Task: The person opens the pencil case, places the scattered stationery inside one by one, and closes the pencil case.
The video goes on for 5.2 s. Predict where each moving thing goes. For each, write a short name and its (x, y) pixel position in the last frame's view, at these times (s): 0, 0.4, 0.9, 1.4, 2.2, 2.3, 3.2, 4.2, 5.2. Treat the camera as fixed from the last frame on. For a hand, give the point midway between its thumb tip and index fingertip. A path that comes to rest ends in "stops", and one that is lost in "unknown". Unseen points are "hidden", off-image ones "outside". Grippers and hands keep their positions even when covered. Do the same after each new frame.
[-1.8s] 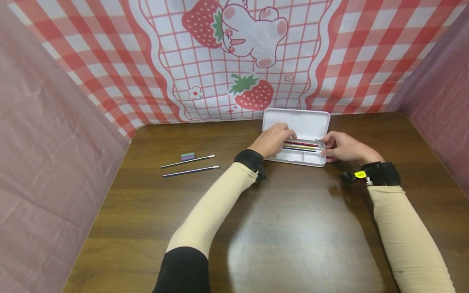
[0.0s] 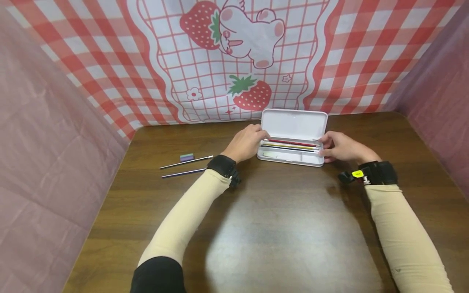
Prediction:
left hand: (268, 139) (260, 141) (246, 139) (233, 141) (214, 146) (213, 147) (197, 149) (193, 147) (193, 154)

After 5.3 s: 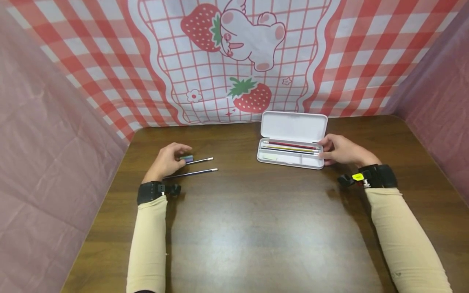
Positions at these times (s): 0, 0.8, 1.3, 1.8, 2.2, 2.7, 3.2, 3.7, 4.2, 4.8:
purple and green eraser: (187, 159) (187, 158) (187, 158) (186, 159) (187, 159) (187, 157) (186, 150) (182, 140) stops
left hand: (193, 156) (194, 159) (194, 159) (195, 159) (195, 159) (195, 157) (194, 150) (189, 139) (190, 140) (191, 136)

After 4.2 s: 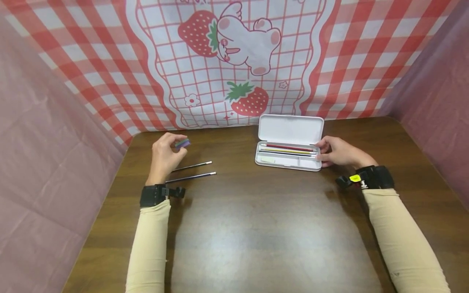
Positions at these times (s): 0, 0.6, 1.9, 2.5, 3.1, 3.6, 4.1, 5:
purple and green eraser: (182, 143) (182, 140) (218, 144) (235, 145) (256, 146) (277, 150) (288, 153) (289, 160)
left hand: (189, 143) (189, 139) (225, 143) (242, 145) (263, 147) (283, 151) (294, 153) (294, 160)

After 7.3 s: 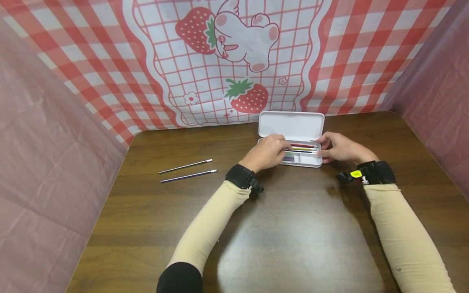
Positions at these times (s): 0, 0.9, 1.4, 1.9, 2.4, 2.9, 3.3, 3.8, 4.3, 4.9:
left hand: (292, 150) (283, 142) (267, 143) (251, 144) (237, 146) (219, 148) (207, 151) (193, 153) (192, 156) (193, 160)

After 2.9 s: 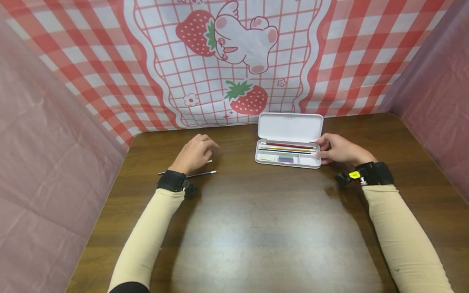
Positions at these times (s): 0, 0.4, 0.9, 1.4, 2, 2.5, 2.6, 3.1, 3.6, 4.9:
left hand: (219, 149) (206, 152) (193, 154) (191, 157) (193, 161) stops

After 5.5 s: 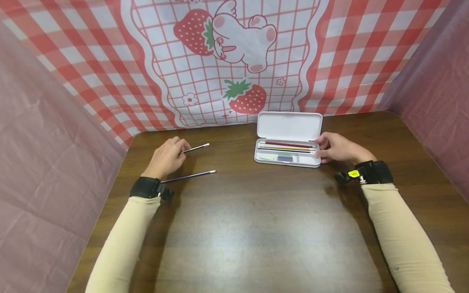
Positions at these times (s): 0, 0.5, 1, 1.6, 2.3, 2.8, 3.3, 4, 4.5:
dark pencil with white tip: (182, 152) (185, 149) (193, 149) (208, 150) (222, 145) (236, 142) (249, 140) (267, 143) (280, 144)
left hand: (191, 152) (193, 149) (201, 149) (217, 149) (231, 144) (243, 141) (257, 140) (274, 141) (287, 143)

